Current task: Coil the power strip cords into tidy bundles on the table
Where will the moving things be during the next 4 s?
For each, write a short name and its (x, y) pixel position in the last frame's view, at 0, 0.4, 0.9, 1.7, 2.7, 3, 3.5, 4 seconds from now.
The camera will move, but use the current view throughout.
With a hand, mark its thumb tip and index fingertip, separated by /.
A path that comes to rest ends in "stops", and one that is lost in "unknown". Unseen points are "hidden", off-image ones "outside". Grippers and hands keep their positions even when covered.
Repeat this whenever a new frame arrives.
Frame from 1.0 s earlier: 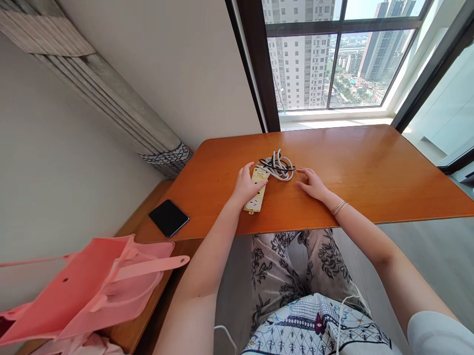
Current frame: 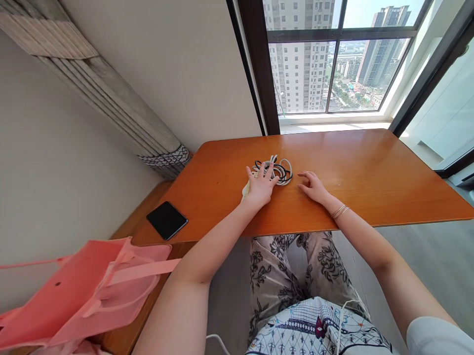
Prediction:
yellow power strip with black cord: (250, 188) (242, 191) (214, 182) (202, 181) stops
left hand: (275, 189)/(282, 180) (269, 184)/(277, 180) (239, 171)/(243, 168) (250, 174)/(248, 158) (303, 186)/(303, 179) stops
right hand: (298, 185)/(295, 175) (297, 187)/(294, 178) (297, 189)/(294, 179) (299, 188)/(295, 178) (303, 189)/(303, 181) stops

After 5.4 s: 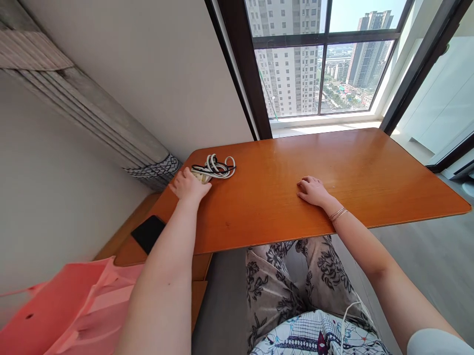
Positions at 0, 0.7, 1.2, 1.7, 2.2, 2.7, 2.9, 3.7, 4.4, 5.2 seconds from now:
yellow power strip with black cord: (194, 180) hidden hidden (284, 179) (276, 180) (270, 178) (262, 178) (244, 177) (255, 174) (276, 194)
white power strip with white cord: hidden hidden hidden (295, 179) (293, 176) (287, 179) (284, 180) (284, 182) (276, 181) (274, 181)
right hand: (298, 193)/(297, 185) (298, 193)/(297, 185) (294, 188)/(298, 168) (308, 178)/(312, 159) (331, 164)/(337, 163) (332, 164)/(337, 164) (327, 163)/(332, 164) (334, 161)/(338, 159) (301, 201)/(296, 180) (300, 168)/(302, 149)

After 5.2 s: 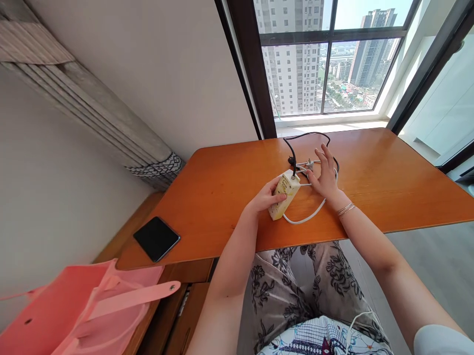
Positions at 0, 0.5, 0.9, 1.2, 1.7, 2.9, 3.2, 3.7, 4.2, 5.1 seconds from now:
yellow power strip with black cord: (284, 195) (299, 233) (290, 208) (278, 190) (295, 203) (293, 222) (288, 205) (289, 203) (290, 202) (297, 211)
white power strip with white cord: (282, 181) (281, 181) (276, 180) (269, 164) (263, 160) stops
left hand: (284, 198)/(290, 179) (295, 230)/(310, 226) (290, 199)/(299, 190) (278, 175)/(275, 172) (303, 196)/(306, 180) (295, 193)/(304, 179) (276, 171)/(284, 172) (273, 160)/(277, 152) (278, 161)/(277, 158) (291, 166)/(289, 169)
right hand: (308, 168)/(311, 148) (324, 172)/(332, 168) (319, 170)/(322, 166) (302, 178)/(299, 173) (310, 168)/(317, 149) (312, 167)/(312, 169) (313, 168)/(311, 167) (311, 166)/(312, 169) (300, 174)/(302, 168) (323, 162)/(323, 151)

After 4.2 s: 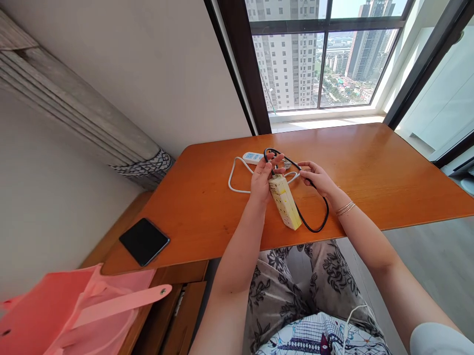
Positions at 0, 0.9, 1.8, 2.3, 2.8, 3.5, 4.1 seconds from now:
yellow power strip with black cord: (285, 201) (292, 211) (296, 208) (296, 219) (300, 217) (296, 209) (291, 216)
left hand: (272, 159)/(271, 156) (286, 164)/(284, 167) (281, 161)/(279, 167) (292, 164)/(290, 173) (295, 166)/(292, 174) (283, 163)/(282, 168) (290, 167)/(290, 162)
right hand: (296, 172)/(297, 166) (319, 160)/(319, 148) (310, 164)/(307, 166) (318, 155)/(317, 157) (309, 172)/(306, 179) (295, 178)/(298, 179) (310, 161)/(318, 142)

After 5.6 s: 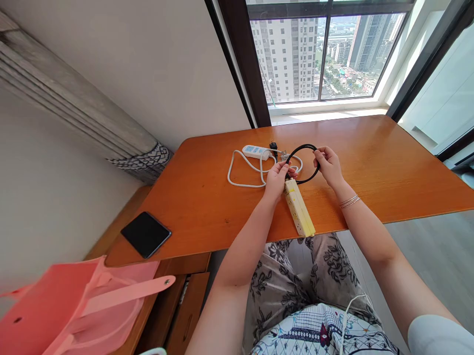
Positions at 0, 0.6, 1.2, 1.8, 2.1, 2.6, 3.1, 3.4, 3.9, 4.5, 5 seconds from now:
yellow power strip with black cord: (298, 207) (306, 211) (300, 207) (287, 208) (287, 203) (287, 206) (278, 200) (277, 200) (264, 207) (270, 209) (273, 205)
left hand: (291, 160)/(290, 163) (296, 172)/(294, 175) (285, 159)/(285, 165) (274, 152)/(279, 162) (263, 149)/(271, 157) (269, 150)/(274, 158) (257, 149)/(260, 155) (255, 148)/(258, 155) (242, 149)/(252, 157) (268, 148)/(268, 160) (269, 149)/(271, 157)
right hand: (313, 149)/(315, 155) (312, 149)/(314, 157) (296, 172)/(295, 164) (291, 180)/(285, 174) (298, 165)/(297, 165) (302, 161)/(302, 153) unknown

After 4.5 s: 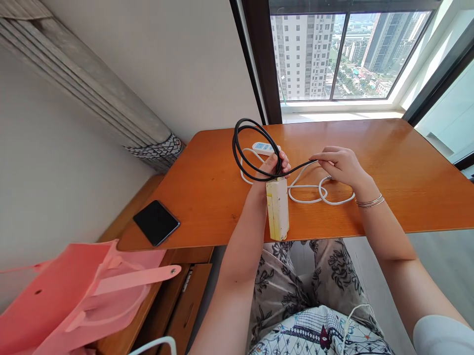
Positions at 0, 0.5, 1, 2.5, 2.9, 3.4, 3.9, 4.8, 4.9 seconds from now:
left hand: (280, 146)/(279, 158) (280, 147)/(282, 155) (268, 143)/(273, 151) (272, 149)/(279, 155) (282, 145)/(283, 157) (295, 155)/(290, 167) (294, 154)/(289, 166) (284, 162)/(285, 167) (284, 161)/(285, 168)
right hand: (321, 159)/(307, 161) (302, 197)/(291, 204) (318, 185)/(308, 189) unknown

